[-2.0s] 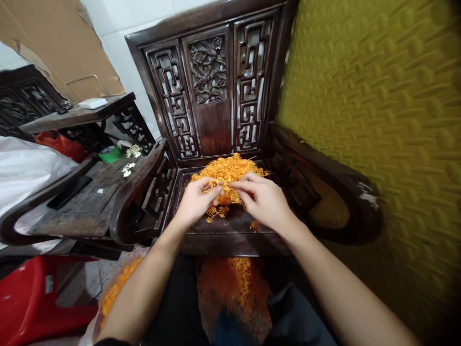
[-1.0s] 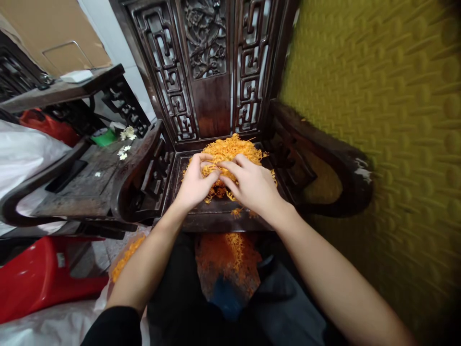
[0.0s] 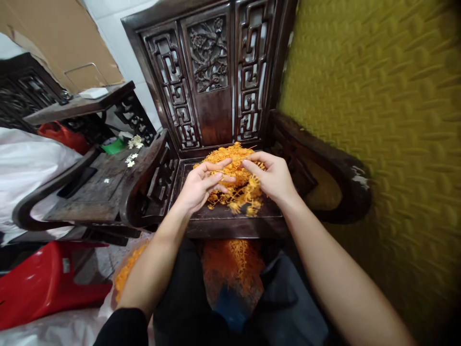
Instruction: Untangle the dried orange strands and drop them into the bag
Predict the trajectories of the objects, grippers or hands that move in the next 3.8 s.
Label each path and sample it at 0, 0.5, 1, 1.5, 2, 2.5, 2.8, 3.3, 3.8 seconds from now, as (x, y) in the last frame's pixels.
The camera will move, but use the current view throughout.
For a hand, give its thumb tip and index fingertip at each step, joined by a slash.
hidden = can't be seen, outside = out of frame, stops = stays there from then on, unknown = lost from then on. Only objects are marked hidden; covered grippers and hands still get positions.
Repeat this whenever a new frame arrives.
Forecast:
orange branched sprig: (243, 195) (236, 198) (239, 203) (254, 177) (230, 187) (233, 197) (230, 197) (235, 197) (246, 173)
left hand: (225, 173)/(219, 170) (233, 170)/(225, 182) (224, 161)/(224, 160) (236, 174)/(229, 185) (225, 168)/(221, 167) (227, 173)/(232, 162) (226, 174)/(221, 170) (230, 177)/(223, 181) (209, 165)/(215, 168)
right hand: (243, 162)/(242, 164) (232, 165)/(234, 171) (239, 158)/(240, 162) (257, 143)/(258, 153) (233, 171)/(235, 147) (227, 173)/(232, 167) (225, 175)/(221, 171) (223, 171)/(224, 172) (258, 144)/(256, 159)

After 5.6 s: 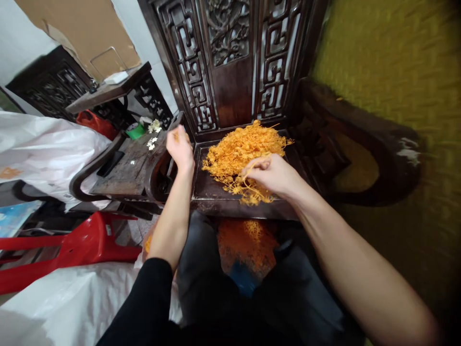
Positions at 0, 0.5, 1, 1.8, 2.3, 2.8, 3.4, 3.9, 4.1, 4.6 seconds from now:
orange branched sprig: (252, 188) (268, 160) (293, 147) (278, 145) (278, 148) (280, 137) (264, 151) (295, 125) (287, 139) (304, 141)
handful of orange florets: hidden hidden hidden hidden hidden hidden (242, 162) (250, 178) (237, 173) (168, 209)
left hand: (194, 128)/(201, 137) (252, 152)/(241, 163) (239, 147)/(242, 136) (261, 162)/(255, 149) (259, 160)/(251, 173) (264, 157)/(256, 172) (257, 161)/(255, 161) (265, 163)/(251, 179) (249, 158)/(240, 174) (174, 205)/(175, 206)
right hand: (243, 171)/(250, 177) (266, 140)/(267, 152) (291, 126)/(289, 134) (263, 138)/(264, 144) (257, 140)/(260, 144) (265, 125)/(270, 135) (246, 146)/(248, 150) (278, 124)/(281, 130) (271, 128)/(278, 133) (270, 135)/(278, 138)

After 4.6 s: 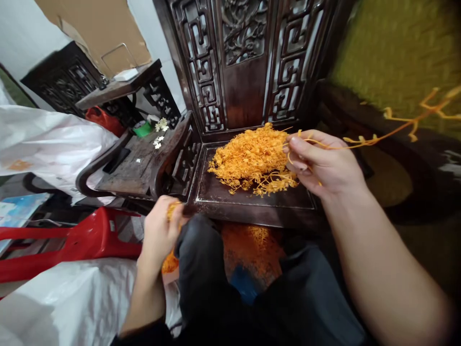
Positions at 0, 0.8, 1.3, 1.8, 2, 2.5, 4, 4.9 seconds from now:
orange branched sprig: (331, 148) (353, 147) (348, 162) (302, 164) (275, 176) (256, 189) hidden hidden
orange branched sprig: hidden hidden hidden hidden hidden hidden (279, 212) (265, 196)
handful of orange florets: (173, 210) (152, 241) hidden hidden hidden hidden hidden hidden
left hand: (180, 207)/(181, 208) (162, 233)/(157, 231) (305, 188)/(292, 154) (263, 179)/(255, 184) (246, 184)/(241, 183) (258, 193)/(255, 175) (237, 166)/(242, 167) (252, 186)/(259, 161)
right hand: (291, 139)/(298, 142) (312, 126)/(302, 135) (329, 115)/(312, 136) (345, 125)/(334, 138) (305, 183)/(312, 176) (250, 179)/(246, 171) (261, 181)/(270, 187) (251, 166)/(259, 175)

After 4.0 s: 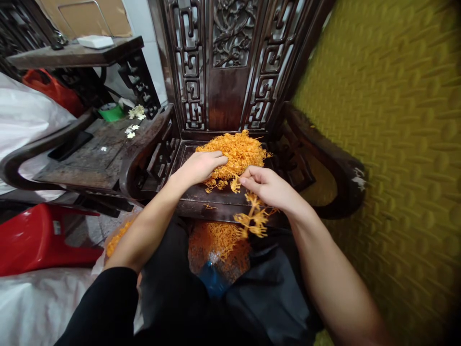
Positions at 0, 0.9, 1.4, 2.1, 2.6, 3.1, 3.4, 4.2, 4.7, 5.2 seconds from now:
orange branched sprig: (251, 210) (240, 196) (241, 193) (238, 191) (258, 198) (272, 180) (274, 183) (242, 176) (239, 175) (229, 189)
left hand: (217, 166)/(220, 167) (229, 186)/(237, 163) (227, 171)/(230, 166) (229, 166)/(225, 167) (225, 148)/(224, 159) (257, 186)/(241, 194) (233, 155)/(236, 161) (231, 148)/(235, 156) (248, 171)/(247, 162) (241, 168)/(233, 165)
right hand: (239, 181)/(244, 187) (230, 167)/(237, 175) (228, 169)/(232, 178) (230, 170)/(235, 180) (263, 157)/(270, 170) (290, 139)/(292, 155) (290, 139)/(289, 152) (255, 145)/(252, 152) (251, 148)/(245, 145) (239, 158)/(241, 165)

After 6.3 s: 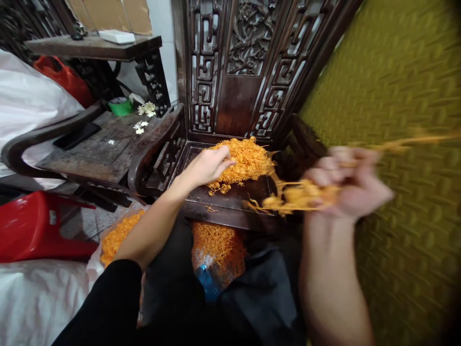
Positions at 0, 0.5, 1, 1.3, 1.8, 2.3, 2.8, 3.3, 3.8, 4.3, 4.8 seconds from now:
orange branched sprig: (313, 190) (273, 189) (257, 179) (263, 178) (237, 199) (253, 205) (253, 207) (243, 194) (254, 186) (257, 188) (239, 190)
left hand: (238, 164)/(231, 164) (242, 171)/(243, 168) (251, 178)/(241, 182) (247, 185)/(239, 190) (243, 181)/(237, 185) (249, 173)/(238, 171) (247, 180)/(237, 178) (243, 163)/(233, 170) (229, 143)/(227, 150) (250, 167)/(232, 154) (248, 171)/(235, 178)
right hand: (349, 160)/(341, 176) (285, 158)/(282, 163) (266, 161)/(269, 159) (271, 165)/(279, 156) (239, 189)/(236, 181) (249, 176)/(254, 172) (246, 178)/(251, 173) unknown

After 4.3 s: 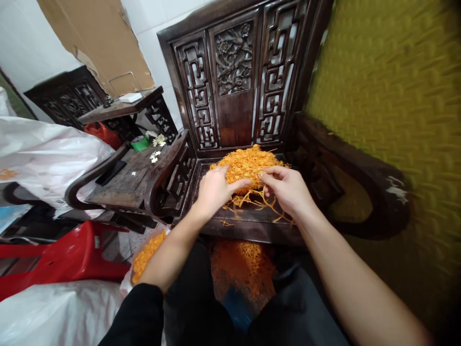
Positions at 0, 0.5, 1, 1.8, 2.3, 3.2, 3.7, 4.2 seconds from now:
orange branched sprig: (259, 198) (243, 202) (245, 205) (250, 212) (256, 220) (254, 264) hidden hidden
handful of orange florets: hidden hidden hidden (243, 184) (251, 195) (182, 163) (117, 234) (158, 257)
left hand: (246, 178)/(231, 168) (249, 182)/(239, 190) (254, 188)/(241, 196) (250, 183)/(248, 188) (258, 199)/(260, 192) (186, 157)/(192, 156) (124, 229)/(125, 230) (169, 254)/(165, 253)
right hand: (255, 175)/(259, 176) (249, 181)/(249, 177) unknown

